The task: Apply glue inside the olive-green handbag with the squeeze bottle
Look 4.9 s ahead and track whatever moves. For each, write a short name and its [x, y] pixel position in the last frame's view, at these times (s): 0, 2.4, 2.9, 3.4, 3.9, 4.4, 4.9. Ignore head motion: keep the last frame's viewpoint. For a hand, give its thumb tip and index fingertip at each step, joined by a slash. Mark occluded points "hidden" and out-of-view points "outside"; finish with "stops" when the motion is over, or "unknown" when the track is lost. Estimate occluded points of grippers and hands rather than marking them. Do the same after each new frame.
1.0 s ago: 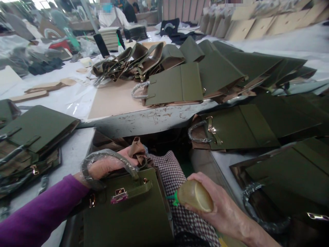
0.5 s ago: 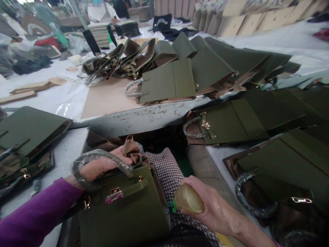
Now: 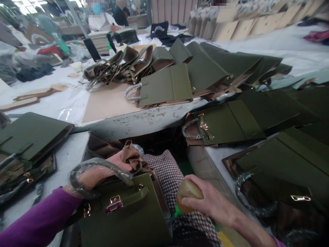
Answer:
olive-green handbag: [123, 214] hidden hidden hidden [131, 194] [133, 197] [131, 200]
glue squeeze bottle with green nozzle: [187, 196] [189, 205] [207, 186] [191, 166] [184, 162] [185, 169] [187, 177]
right hand: [185, 198]/[183, 187] [186, 209]/[185, 191] [207, 183]/[206, 178] [186, 166]/[193, 157] [179, 164]/[183, 155] [180, 171]/[183, 162] [182, 178]/[184, 168]

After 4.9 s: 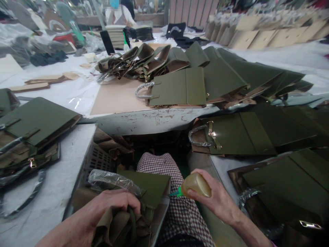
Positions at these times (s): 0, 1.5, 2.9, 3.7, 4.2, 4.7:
olive-green handbag: [137, 204] [133, 212] [130, 226] [130, 229] [131, 226] [133, 220]
glue squeeze bottle with green nozzle: [194, 187] [199, 195] [201, 226] [202, 224] [202, 239] [199, 205]
left hand: [128, 236]/[133, 224] [135, 245]/[137, 244] outside outside outside outside
right hand: [189, 187]/[191, 176] [192, 196]/[196, 183] [197, 218]/[193, 216] [197, 218]/[195, 209] [198, 231]/[193, 220] [195, 199]/[196, 194]

